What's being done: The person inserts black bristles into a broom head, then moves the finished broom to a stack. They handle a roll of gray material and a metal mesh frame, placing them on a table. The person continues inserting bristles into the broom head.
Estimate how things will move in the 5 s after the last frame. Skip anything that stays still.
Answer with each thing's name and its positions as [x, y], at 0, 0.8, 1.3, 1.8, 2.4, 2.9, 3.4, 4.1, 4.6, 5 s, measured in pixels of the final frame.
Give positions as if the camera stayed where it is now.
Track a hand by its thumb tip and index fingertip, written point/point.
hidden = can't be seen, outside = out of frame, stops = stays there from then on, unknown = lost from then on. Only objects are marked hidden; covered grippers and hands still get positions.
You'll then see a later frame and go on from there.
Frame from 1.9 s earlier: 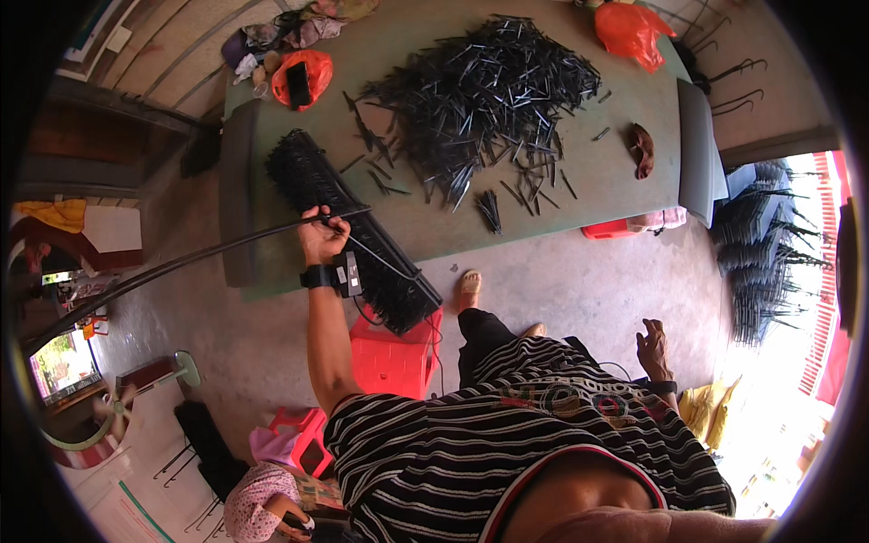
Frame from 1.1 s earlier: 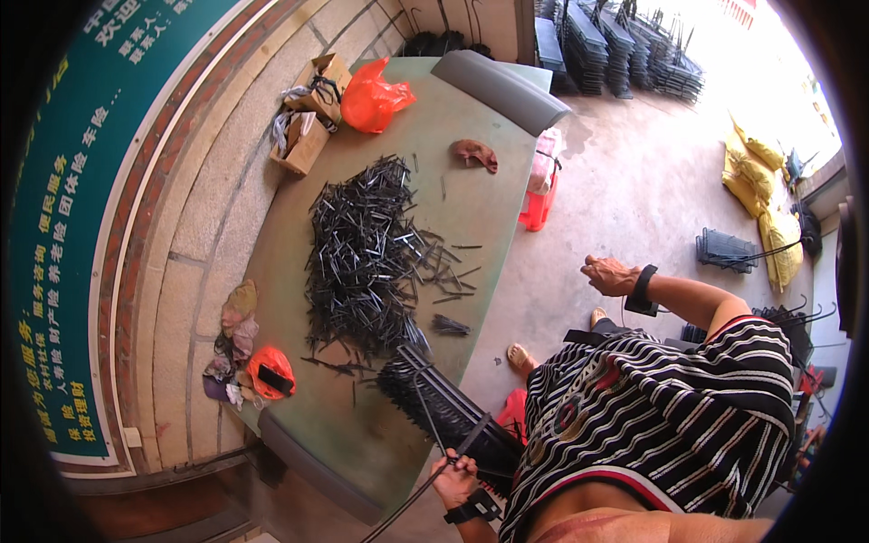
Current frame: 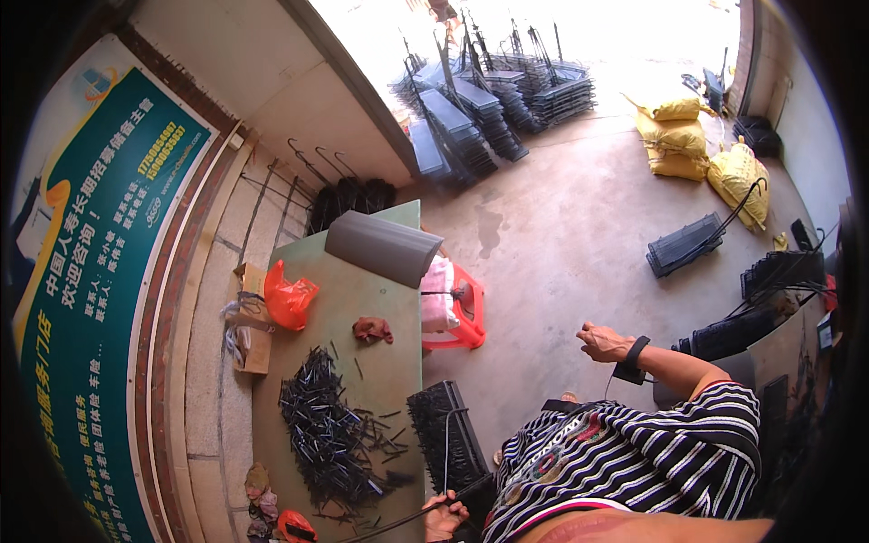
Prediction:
black bristle broom with hooked handle: [448, 441] [492, 329] [498, 261] [478, 198] [429, 161] [396, 158] [365, 171] [344, 171] [338, 164] [339, 158]
black hooked metal rods: hidden hidden hidden hidden hidden hidden [344, 161] [348, 170] [360, 165] [373, 161]
left hand: [441, 498]/[449, 498] [478, 375]/[482, 380] [483, 296]/[489, 301] [471, 223]/[479, 225] [431, 173]/[439, 174] [399, 162]/[406, 162] [374, 165]/[381, 164] [349, 158]/[354, 158] [339, 157]/[345, 157] [340, 154]/[345, 155]
right hand: [584, 349]/[585, 342] [599, 268]/[598, 257] [630, 194]/[629, 186] [567, 135]/[563, 130] [505, 113]/[501, 111] [413, 121]/[411, 118] [351, 155]/[341, 153] [349, 168]/[350, 172] [366, 162]/[365, 163] [376, 159]/[376, 159]

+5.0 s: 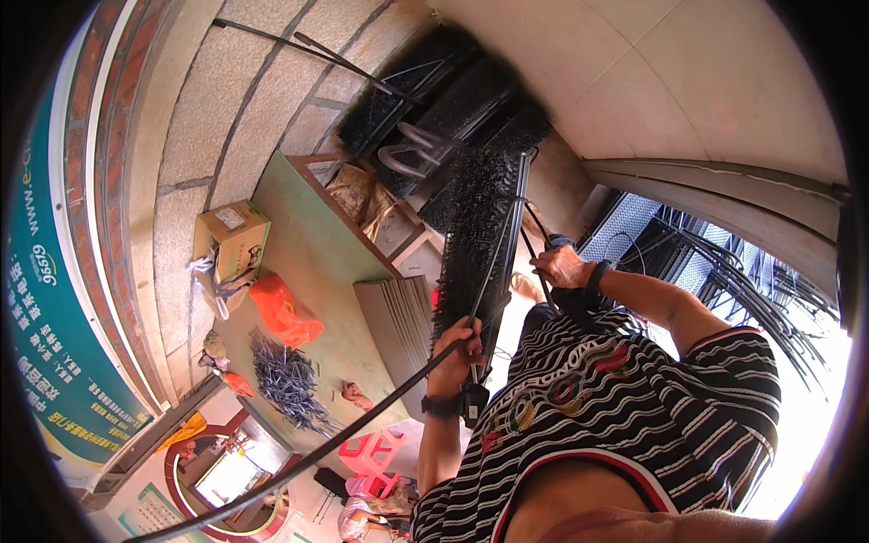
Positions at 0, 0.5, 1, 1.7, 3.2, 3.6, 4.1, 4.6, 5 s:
black bristle broom with hooked handle: [478, 251] [515, 194] [518, 172] [517, 154] [490, 159] [475, 169] [466, 176] stops
black hooked metal rods: [536, 244] [540, 252] [538, 249] [533, 238] [515, 220] [504, 224] [503, 227] [512, 241] [499, 240]
left hand: [467, 329]/[476, 329] [491, 254]/[498, 259] [502, 192]/[507, 203] [492, 173]/[496, 181] [494, 184]/[497, 190] [467, 184]/[471, 183] [418, 180]/[419, 177] [336, 198]/[337, 193] [321, 224]/[322, 216]
right hand: [539, 272]/[539, 267] [541, 280]/[540, 272] [543, 284]/[541, 278] [536, 286]/[538, 278] [514, 264]/[513, 254] [519, 254]/[508, 246] [521, 245]/[514, 238] [538, 259]/[530, 254] [522, 255]/[516, 244]

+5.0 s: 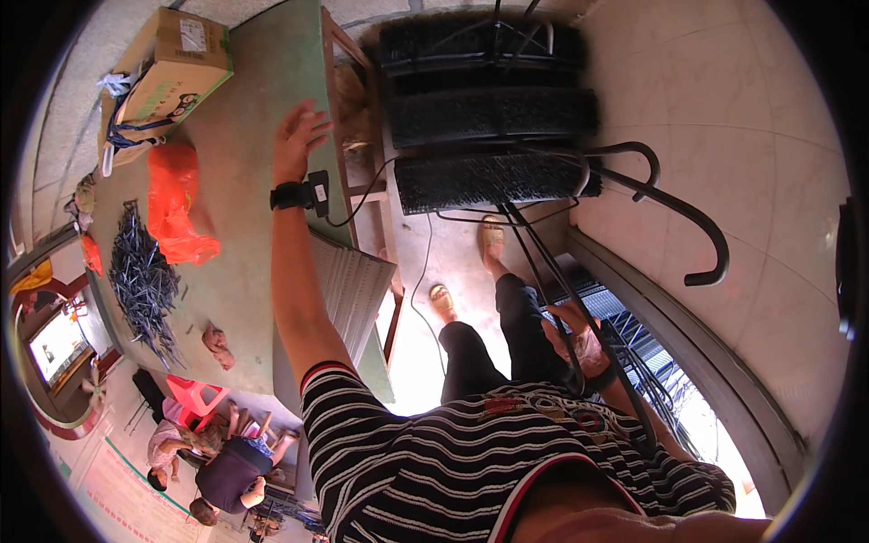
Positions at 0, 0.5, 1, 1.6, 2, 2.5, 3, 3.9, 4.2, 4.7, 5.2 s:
black bristle broom with hooked handle: [496, 181] [496, 181] [484, 154] [479, 153] [480, 160] [478, 163] [481, 158] [474, 163] [478, 162] [473, 165] [497, 169]
black hooked metal rods: [547, 299] [548, 254] stops
left hand: [313, 113]/[316, 104] [339, 103]/[340, 95] [339, 86]/[342, 81] [297, 92]/[302, 83] [259, 130]/[263, 120] [375, 176]/[377, 160] [396, 206]/[393, 196] [393, 203]/[384, 189] [433, 265]/[427, 244] [468, 290]/[460, 272] [411, 339]/[410, 321]
right hand: [551, 323]/[554, 310] [602, 309]/[600, 281] [599, 277]/[607, 292] [672, 198]/[667, 242] [696, 195]/[687, 237] [715, 182]/[716, 225] [719, 178]/[714, 223] [731, 169]/[736, 213] [731, 169]/[729, 213] [652, 164]/[671, 205] [611, 223]/[617, 240]

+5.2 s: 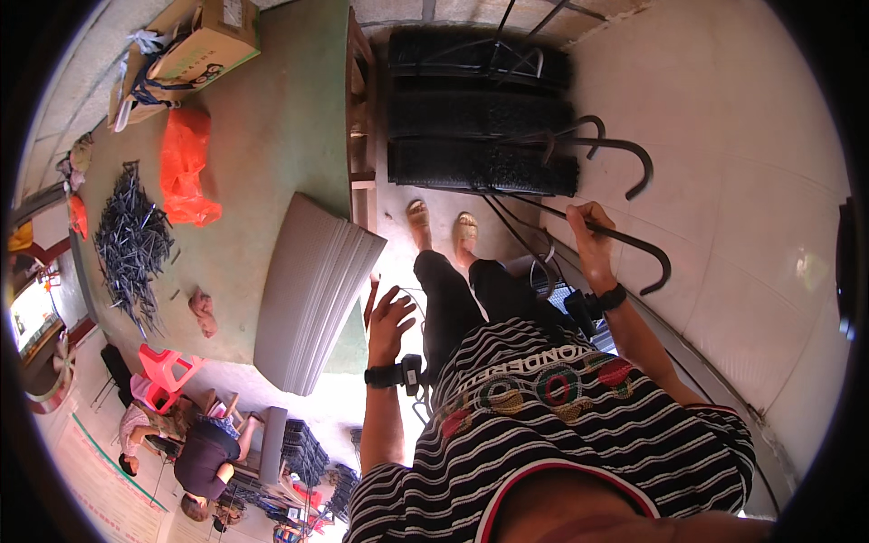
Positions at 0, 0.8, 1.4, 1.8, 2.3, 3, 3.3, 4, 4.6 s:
black bristle broom with hooked handle: [482, 166] [448, 233] stops
left hand: [399, 303]/[397, 289] [361, 440]/[354, 425] outside/[349, 541] [363, 467]/[359, 464] [326, 398]/[317, 402] [288, 359]/[291, 360] [279, 348]/[283, 348] [283, 352]/[290, 350] [293, 359]/[292, 356]
right hand: [572, 210]/[576, 224] [581, 229]/[582, 224] [435, 293]/[445, 297] [409, 296]/[420, 294] [310, 271]/[295, 258] [284, 287]/[277, 265] [281, 292]/[278, 268] [283, 293]/[283, 268] [291, 303]/[282, 279]

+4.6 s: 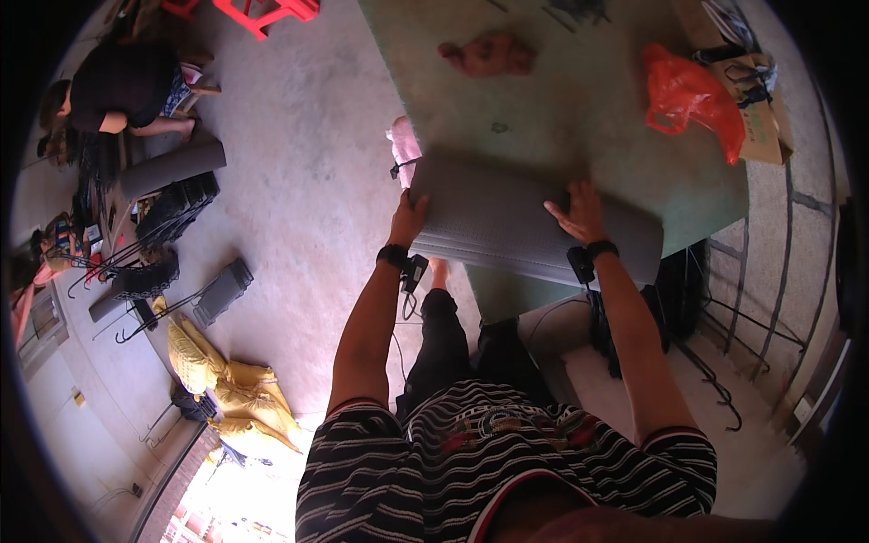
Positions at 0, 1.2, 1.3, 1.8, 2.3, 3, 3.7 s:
batch of gray perforated sheets: [532, 214] [538, 231] [542, 231] [541, 239] [538, 240] [533, 238] [493, 309]
left hand: [424, 197]/[409, 188] [408, 218]/[403, 210] [404, 221]/[399, 214] [396, 218]/[385, 208] [388, 216]/[378, 207] [409, 210]/[399, 198] [337, 323]/[339, 310]
right hand: [549, 204]/[570, 187] [532, 226]/[558, 214] [531, 231]/[556, 217] [633, 267]/[644, 280] [620, 279]/[624, 288] [646, 278]/[637, 275] [656, 284]/[646, 275]

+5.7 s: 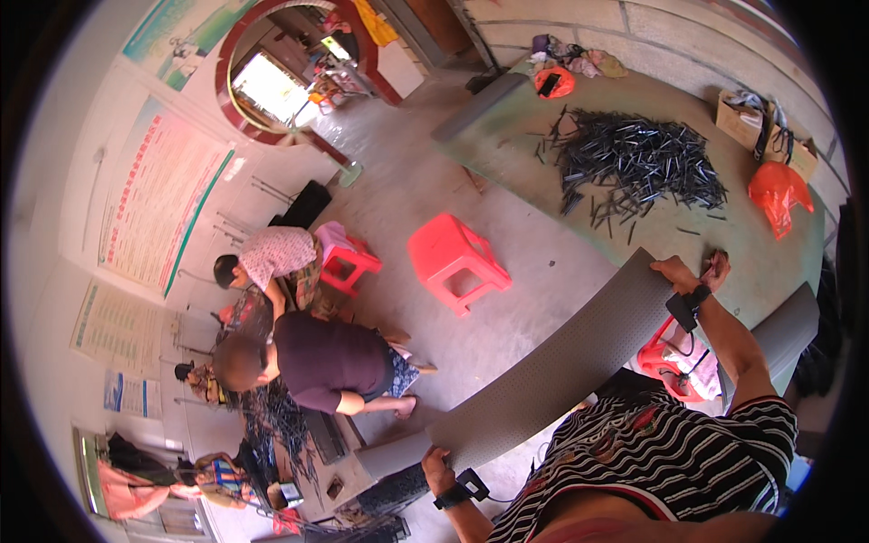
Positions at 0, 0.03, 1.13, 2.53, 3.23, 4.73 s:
batch of gray perforated sheets: [557, 373] [555, 368] [505, 208] [487, 136] [484, 123] [482, 117]
left hand: [445, 458]/[443, 448] [443, 451]/[440, 441] [409, 225]/[414, 220] [426, 152]/[430, 154] [429, 157]/[431, 161] [444, 147]/[443, 149]
right hand: [651, 264]/[655, 273] [651, 262]/[656, 271] [629, 178]/[631, 187] [570, 117]/[571, 110] [533, 89]/[535, 91] [469, 119]/[472, 115]

